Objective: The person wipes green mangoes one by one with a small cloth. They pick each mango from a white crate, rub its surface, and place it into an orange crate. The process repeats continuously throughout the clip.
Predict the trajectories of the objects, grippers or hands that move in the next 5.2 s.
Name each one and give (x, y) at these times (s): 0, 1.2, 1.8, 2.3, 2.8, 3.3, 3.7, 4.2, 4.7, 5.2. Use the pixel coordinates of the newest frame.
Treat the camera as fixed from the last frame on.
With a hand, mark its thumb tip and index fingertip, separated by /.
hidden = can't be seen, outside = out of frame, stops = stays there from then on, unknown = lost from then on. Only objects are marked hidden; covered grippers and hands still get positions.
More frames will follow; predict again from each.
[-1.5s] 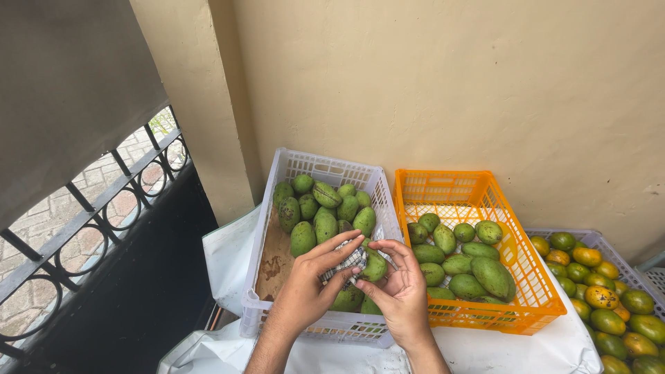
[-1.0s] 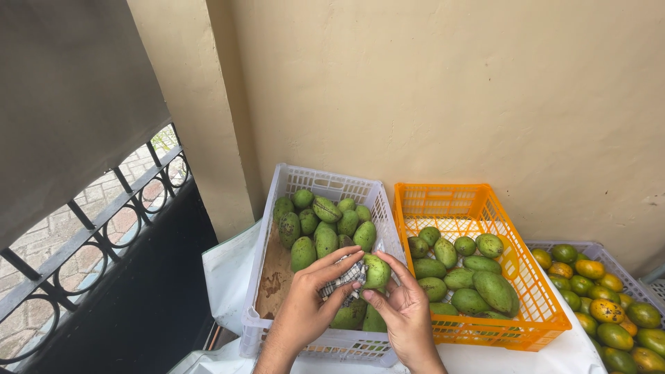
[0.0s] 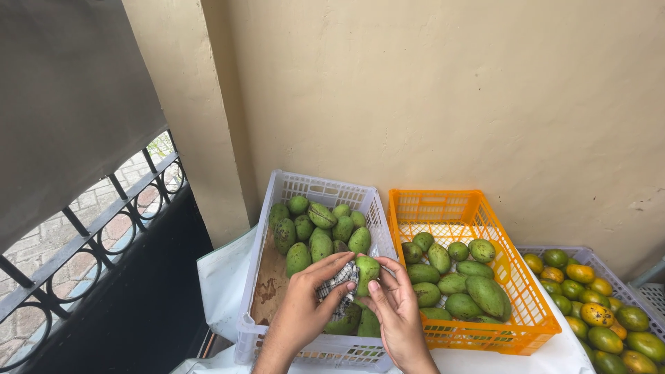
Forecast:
checkered cloth: (339, 283) (335, 291) (335, 267) (360, 298) (322, 270) (338, 281) (346, 286) (358, 294) (318, 273) (333, 276)
small green mango: (366, 273) hidden (359, 293) (365, 306) (357, 292) (364, 290) (360, 293) (372, 314) (366, 291) (368, 294)
left hand: (354, 284)/(357, 256) (371, 318)/(391, 303) (333, 288)/(353, 265) (345, 303)/(374, 282) (327, 291)/(356, 266) (323, 290)/(341, 270) (314, 282)/(330, 261) (351, 309)/(379, 293) (305, 279)/(321, 259) (323, 295)/(344, 269)
right hand: (372, 283)/(374, 262) (360, 294)/(370, 259) (343, 308)/(357, 271) (343, 315)/(358, 272) (343, 310)/(359, 276) (351, 305)/(363, 270) (349, 305)/(362, 270) (345, 316)/(360, 277) (352, 307)/(375, 274) (350, 305)/(366, 267)

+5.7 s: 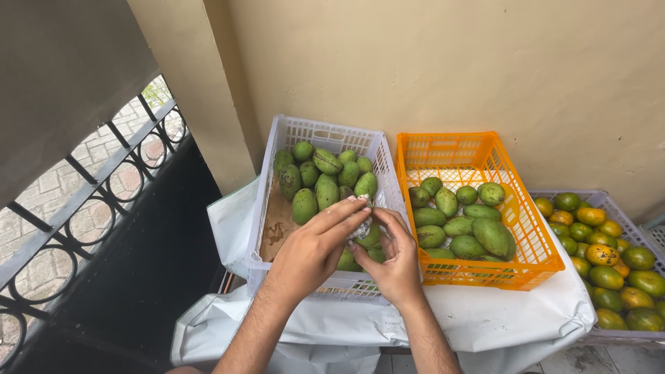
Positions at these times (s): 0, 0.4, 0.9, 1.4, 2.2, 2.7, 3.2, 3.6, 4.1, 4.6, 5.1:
checkered cloth: (359, 219) (334, 221) (336, 230) (335, 233) (335, 234) (334, 234) (336, 224) (356, 230) (355, 222) (348, 220) (364, 220)
small green mango: (368, 234) (365, 224) (364, 225) (363, 226) (364, 226) (362, 230) (367, 223) (369, 224) (373, 222) (374, 222) (380, 225)
left hand: (346, 234)/(371, 212) (329, 221)/(342, 198) (334, 241)/(347, 205) (330, 246)/(343, 212) (331, 249)/(342, 211) (335, 245)/(341, 209) (335, 247)/(364, 230) (365, 247)/(358, 196) (343, 235)/(362, 201) (344, 227)/(358, 208) (356, 240)/(371, 214)
right hand: (351, 245)/(367, 211) (358, 236)/(369, 206) (359, 237)/(370, 210) (349, 244)/(369, 206) (359, 234)/(366, 210) (349, 249)/(366, 219) (367, 225)/(356, 210) (355, 244)/(369, 208) (362, 232)/(371, 205) (364, 235)/(381, 205) (361, 239)/(380, 205)

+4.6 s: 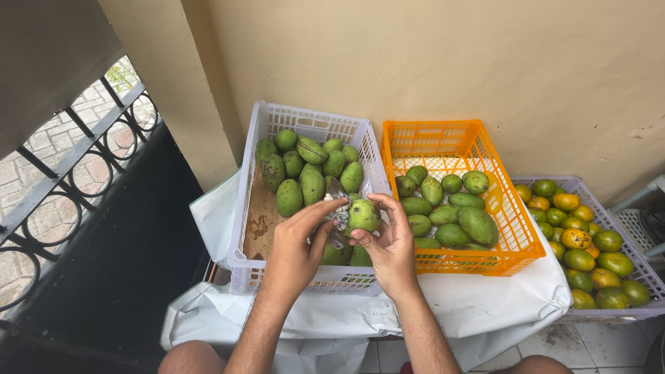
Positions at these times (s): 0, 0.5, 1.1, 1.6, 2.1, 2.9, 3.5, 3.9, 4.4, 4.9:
checkered cloth: (338, 214) (353, 214) (366, 226) (336, 218) (364, 225) (298, 190) (277, 176) (286, 177) (282, 175) (294, 190)
small green mango: (364, 216) (370, 218) (370, 232) (370, 243) (393, 214) (425, 175) (446, 161) (437, 165) stops
green mango with dark spots: hidden hidden hidden hidden hidden (325, 211) (325, 211) (325, 211) (329, 207) (354, 188)
left hand: (333, 222)/(348, 201) (346, 235)/(361, 207) (353, 238)/(377, 224) (354, 238)/(370, 223) (364, 255)/(383, 246) (288, 218)/(297, 203) (304, 205)/(278, 170) (275, 205)/(280, 176) (277, 210)/(275, 172) (300, 199)/(285, 186)
right hand: (353, 229)/(370, 197) (350, 233)/(369, 198) (347, 239)/(365, 206) (340, 240)/(355, 206) (351, 233)/(349, 211) (430, 168)/(421, 154) (433, 173)/(432, 155) (358, 195)/(346, 173) (333, 220)/(332, 196) (368, 171)/(350, 164)

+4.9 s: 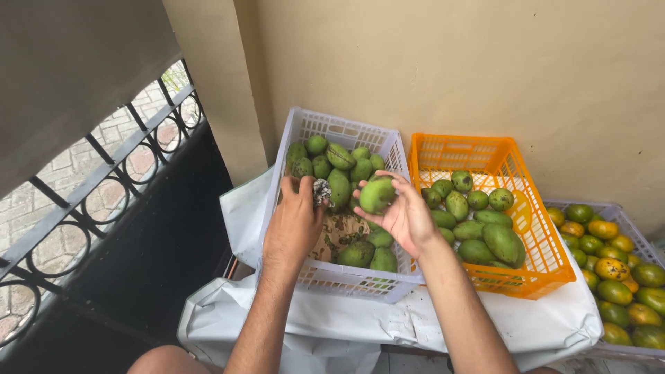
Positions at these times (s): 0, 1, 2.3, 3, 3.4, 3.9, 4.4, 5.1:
checkered cloth: (320, 192) (332, 199) (324, 189) (343, 222) (369, 214) (366, 206) (360, 215) (365, 213)
green mango with dark spots: (377, 195) (373, 219) (374, 219) (378, 212) (386, 209) (390, 212) (394, 217) (396, 220)
left hand: (325, 202)/(312, 188) (332, 217)/(333, 184) (318, 213)/(323, 171) (361, 224)/(353, 211) (361, 226)/(374, 196) (356, 211)/(368, 189) (350, 220)/(360, 204) (357, 219)/(366, 203)
right hand: (392, 180)/(375, 172) (389, 211)/(378, 201) (386, 217)/(371, 202) (389, 210)/(379, 192) (393, 209)/(382, 191) (405, 208)/(393, 195) (411, 215)/(403, 201) (409, 217)/(406, 201)

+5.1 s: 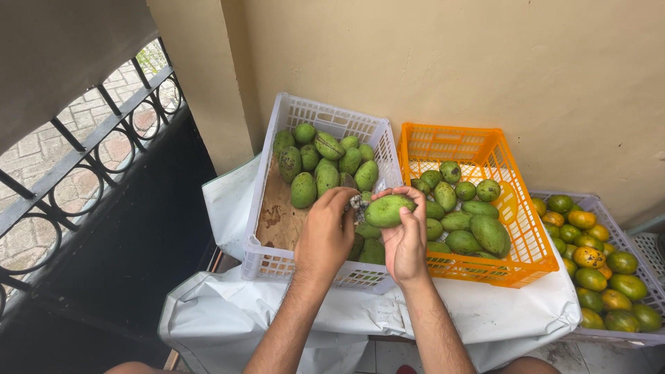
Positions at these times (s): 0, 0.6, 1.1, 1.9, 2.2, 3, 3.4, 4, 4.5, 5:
checkered cloth: (357, 204) (353, 213) (356, 210) (333, 200) (343, 210) (340, 205) (339, 205) (341, 210) stops
green mango with dark spots: (389, 211) (383, 205) (380, 210) (366, 200) (370, 213) (369, 212) (373, 206) (369, 203) (370, 212) (375, 214)
left hand: (350, 210)/(358, 194) (357, 220)/(376, 202) (355, 223)/(369, 197) (338, 206)/(347, 184) (339, 214)/(358, 194) (334, 208)/(352, 187) (331, 209)/(353, 187) (333, 214)/(356, 192) stops
right hand: (402, 208)/(399, 192) (370, 214)/(382, 182) (361, 218)/(379, 189) (359, 214)/(375, 186) (350, 225)/(365, 194) (370, 208)/(368, 186) (363, 215)/(368, 190) (372, 207)/(375, 191) (355, 222)/(375, 184) (365, 207)/(371, 189)

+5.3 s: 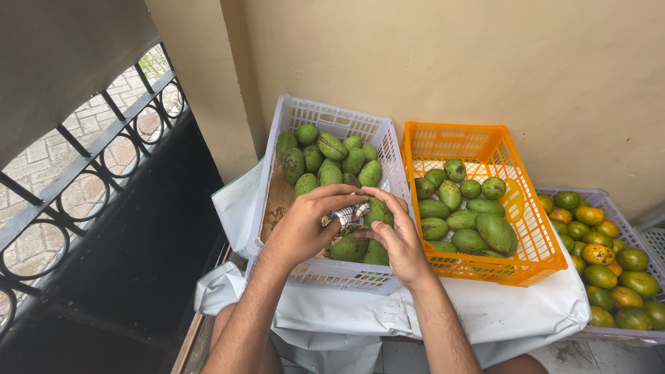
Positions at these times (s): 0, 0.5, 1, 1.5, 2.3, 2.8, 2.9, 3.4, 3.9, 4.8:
checkered cloth: (348, 215) (348, 214) (348, 215) (348, 211) (347, 205) (342, 199) (343, 203) (346, 211) (344, 200) (348, 199)
left hand: (341, 217)/(364, 198) (341, 217)/(364, 198) (342, 218)/(365, 198) (344, 217)/(367, 196) (343, 208)/(360, 186) (347, 202)/(355, 179) (348, 206)/(357, 183) (342, 214)/(358, 190) (345, 204)/(357, 178) (348, 208)/(347, 175)
right hand: (371, 217)/(367, 186) (372, 214)/(388, 189) (375, 214)/(384, 184) (397, 204)/(380, 184) (377, 208)/(360, 193) (369, 215)/(367, 190) (379, 214)/(368, 194) (370, 212)/(379, 181) stops

